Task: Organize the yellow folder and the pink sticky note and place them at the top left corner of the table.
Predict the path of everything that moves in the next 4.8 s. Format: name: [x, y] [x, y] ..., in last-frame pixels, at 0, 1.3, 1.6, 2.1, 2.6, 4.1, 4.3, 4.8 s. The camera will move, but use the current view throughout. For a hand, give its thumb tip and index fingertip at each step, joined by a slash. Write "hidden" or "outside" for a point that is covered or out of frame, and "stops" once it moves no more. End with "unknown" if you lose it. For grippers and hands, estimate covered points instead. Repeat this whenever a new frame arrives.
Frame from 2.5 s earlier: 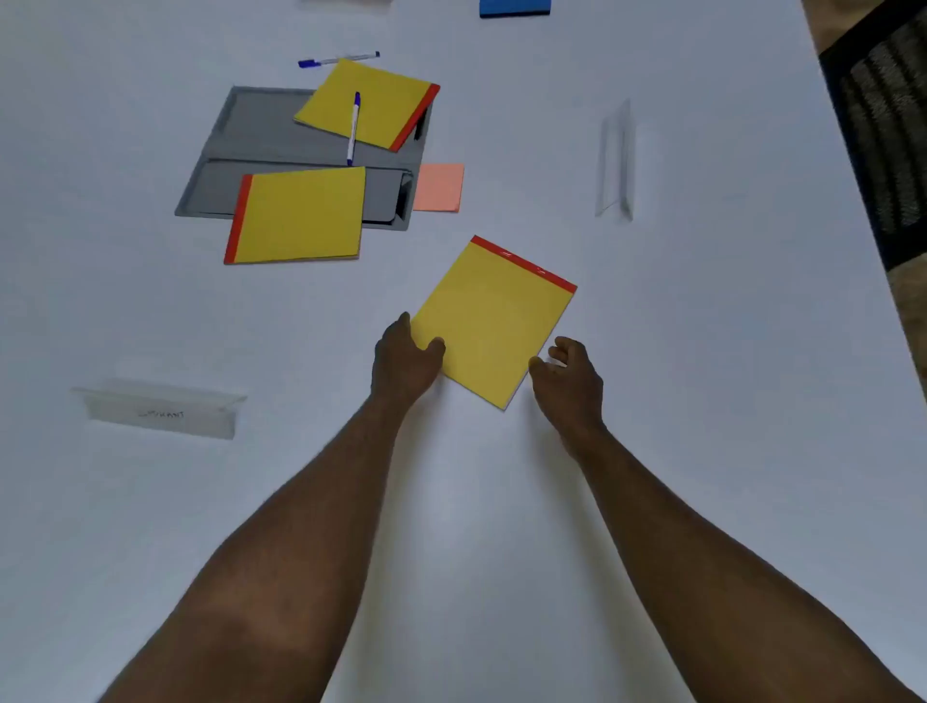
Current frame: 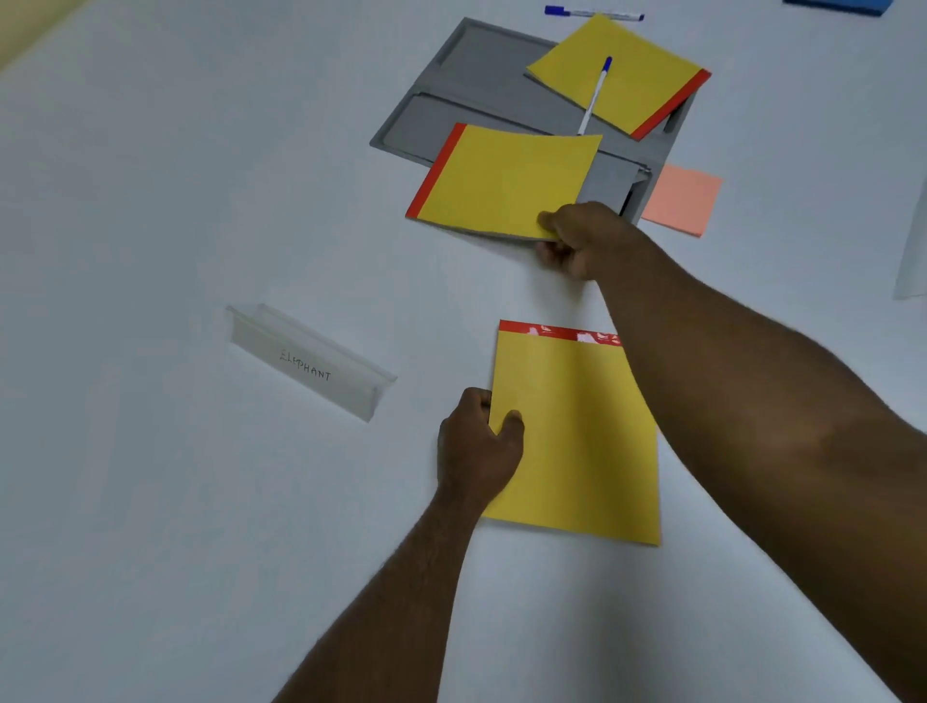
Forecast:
yellow notepad with red binding: [574, 433] outside hidden hidden hidden hidden hidden hidden
yellow notepad with red binding: [505, 181] hidden hidden hidden hidden outside outside outside
left hand: [513, 408]/[497, 402] outside unknown
right hand: [548, 219]/[552, 223] outside unknown

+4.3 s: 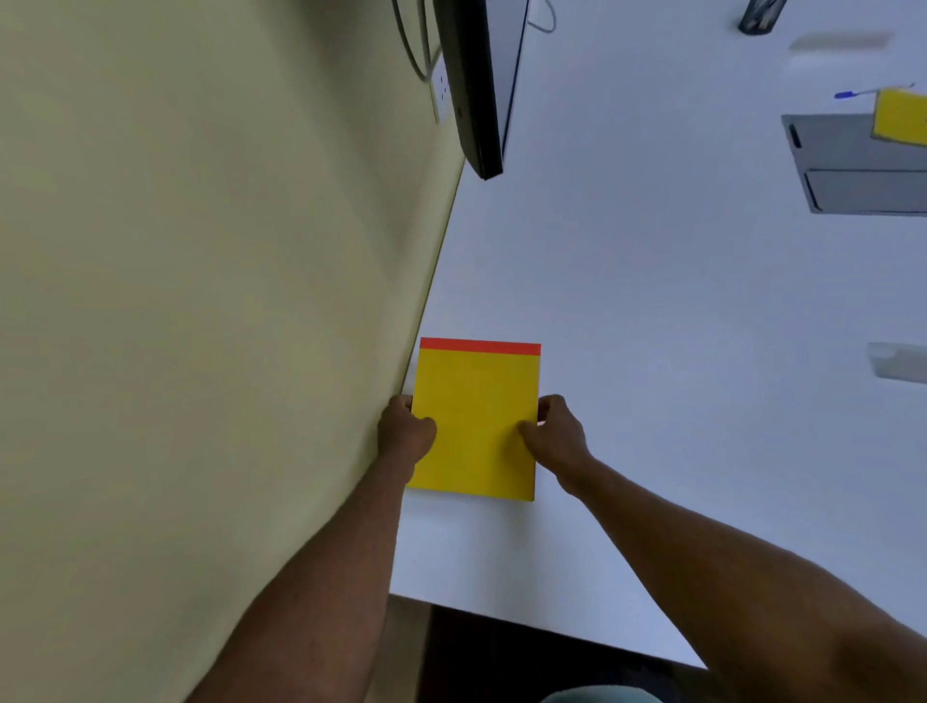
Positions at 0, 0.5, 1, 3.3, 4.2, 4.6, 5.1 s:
yellow notepad with red binding: [475, 417] [472, 386] [503, 331] stops
yellow notepad with red binding: [904, 117] [904, 117] [904, 117] outside [861, 204] [769, 260] [774, 254]
left hand: [427, 424]/[418, 404] [425, 418]/[402, 386] [600, 346]/[590, 314] [790, 196]/[768, 174] [772, 162]/[787, 187] [794, 195]/[786, 197] [787, 190]/[791, 191]
right hand: [526, 424]/[535, 410] [509, 418]/[518, 406] [655, 371]/[665, 352] outside outside outside unknown

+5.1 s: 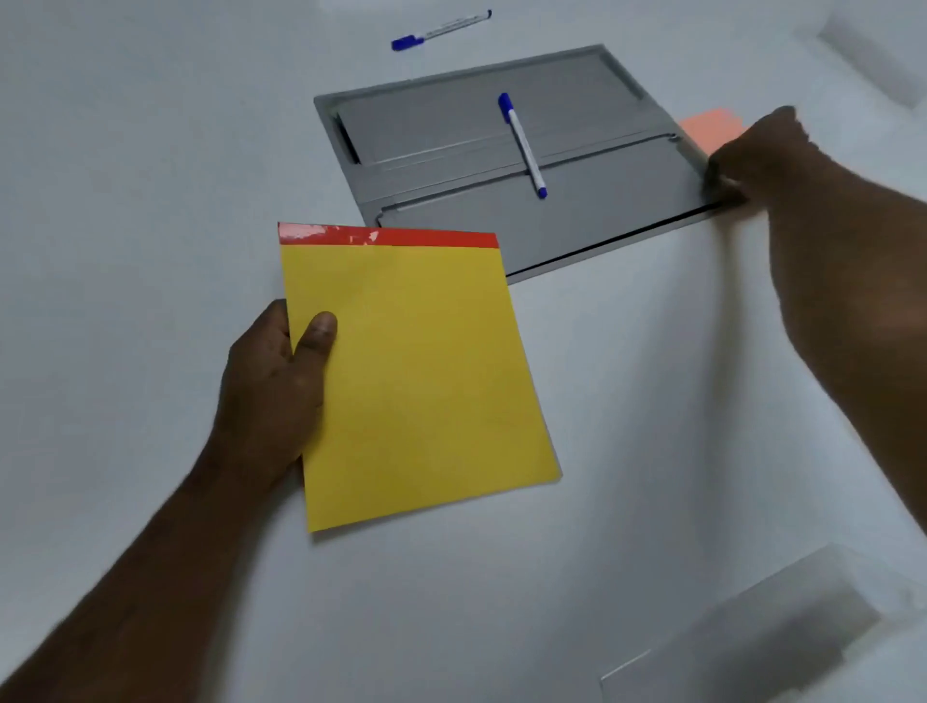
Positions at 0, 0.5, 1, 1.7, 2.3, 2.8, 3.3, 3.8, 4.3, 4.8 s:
yellow notepad with red binding: [411, 370] [414, 370] [358, 493] hidden hidden hidden hidden hidden hidden hidden
pink sticky note pad: [768, 126] [781, 122] [670, 336] hidden hidden hidden hidden hidden hidden hidden
left hand: [319, 313]/[332, 308] [321, 311]/[331, 307] [247, 457]/[266, 432] unknown

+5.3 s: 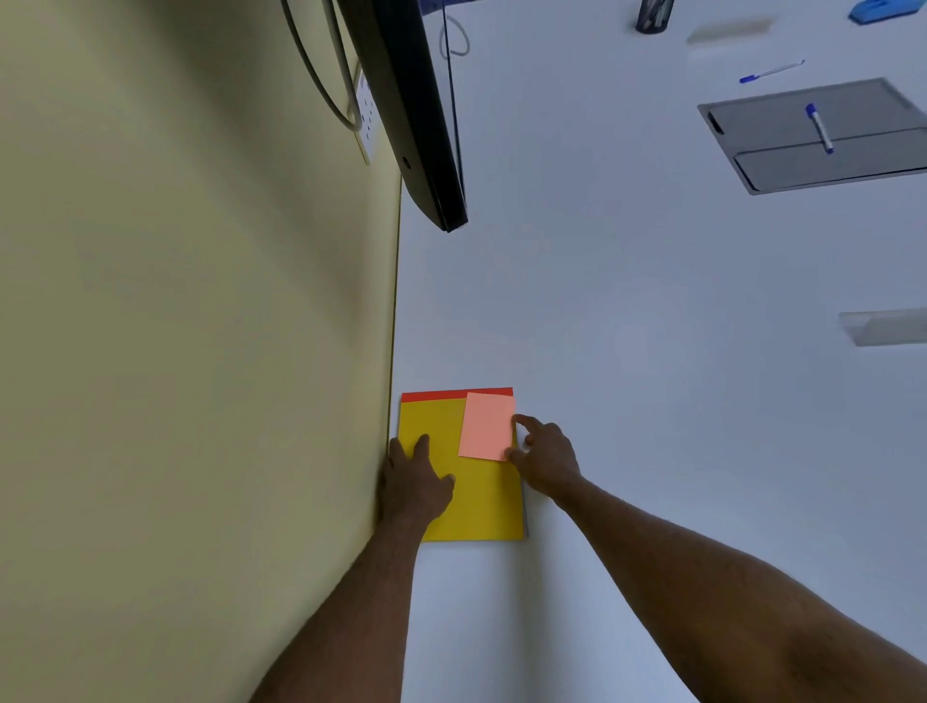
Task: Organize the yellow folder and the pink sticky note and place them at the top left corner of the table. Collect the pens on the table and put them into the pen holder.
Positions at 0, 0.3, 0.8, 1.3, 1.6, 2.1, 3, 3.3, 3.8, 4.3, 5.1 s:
left hand: [453, 473]/[420, 432] [462, 479]/[454, 432] [471, 486]/[461, 454] [580, 434]/[551, 393] [863, 455]/[829, 393] unknown
right hand: [508, 450]/[517, 416] [506, 450]/[516, 409] [503, 455]/[513, 412] [589, 433]/[620, 387] [903, 442]/outside unknown

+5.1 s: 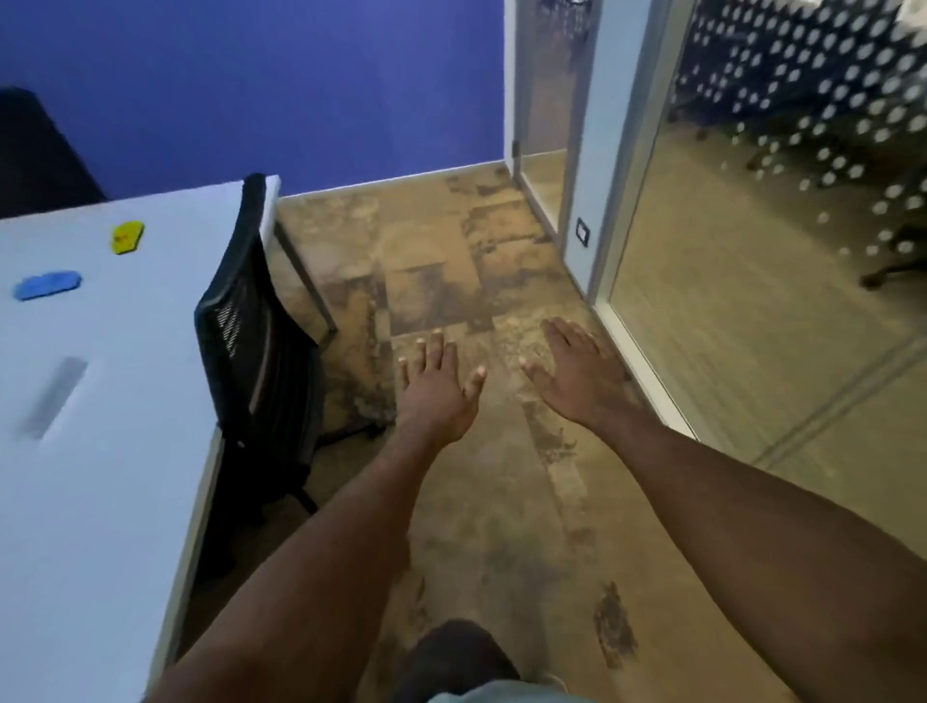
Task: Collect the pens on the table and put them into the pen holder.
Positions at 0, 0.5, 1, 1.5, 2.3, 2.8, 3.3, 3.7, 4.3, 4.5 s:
left hand: [474, 358]/[442, 333] [412, 208]/[388, 203] [401, 136]/[382, 135] [352, 98]/[336, 102] [241, 92]/[224, 100] [161, 88]/[145, 98] [99, 105]/[87, 117] [87, 125]/[83, 138] [70, 166]/[68, 179] [41, 190]/[32, 202]
right hand: [520, 348]/[540, 312] [443, 208]/[453, 189] [423, 131]/[428, 120] [370, 92]/[369, 84] [255, 79]/[249, 78] [167, 79]/[150, 77] [109, 92]/[82, 92] [82, 116]/[55, 123] [50, 157]/[24, 170] [15, 180]/outside

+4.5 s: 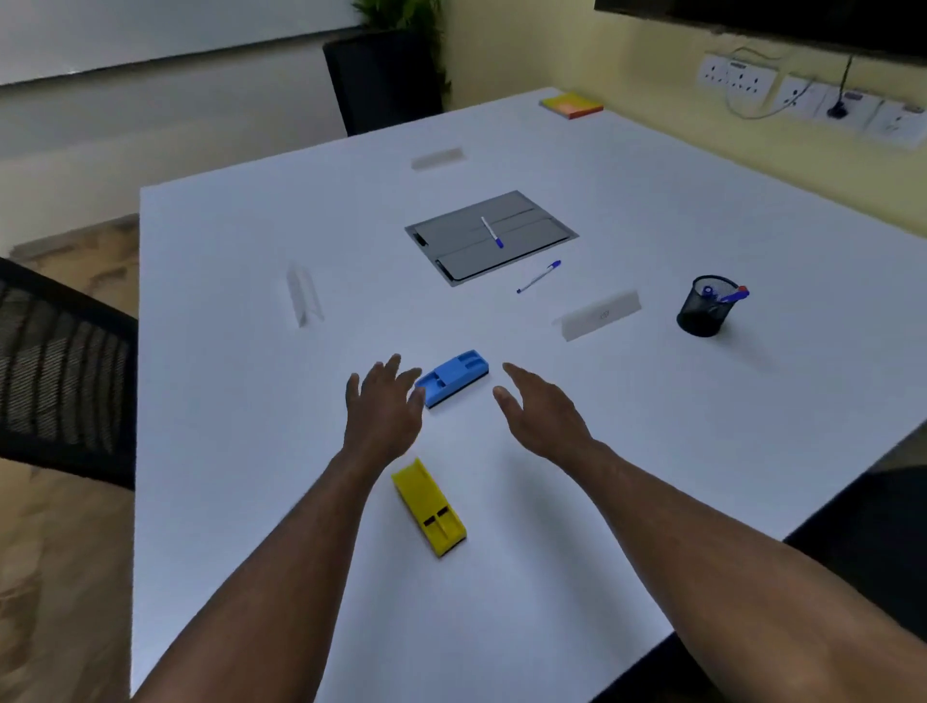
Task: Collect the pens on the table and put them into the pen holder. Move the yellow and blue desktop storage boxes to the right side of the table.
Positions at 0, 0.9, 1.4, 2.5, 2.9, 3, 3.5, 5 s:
white pen with blue cap: [491, 232] [493, 230] [488, 241] [581, 415] [590, 410] [600, 397] [639, 349] hidden
white pen with blue cap: [539, 277] [534, 273] [527, 280] [754, 264] hidden hidden hidden hidden
left hand: [415, 387]/[413, 369] [490, 242]/[497, 242] [498, 238]/[494, 237] [602, 394]/[603, 398] [603, 383]/[606, 388] [604, 372]/[609, 375] [623, 355]/[615, 346] [446, 435]/[459, 401]
right hand: [499, 390]/[507, 366] [526, 278]/[532, 270] [526, 283]/[529, 283] [757, 258]/[757, 258] [742, 265]/[754, 265] [709, 283]/[706, 292] [645, 328]/[648, 325] [477, 382]/[482, 360]

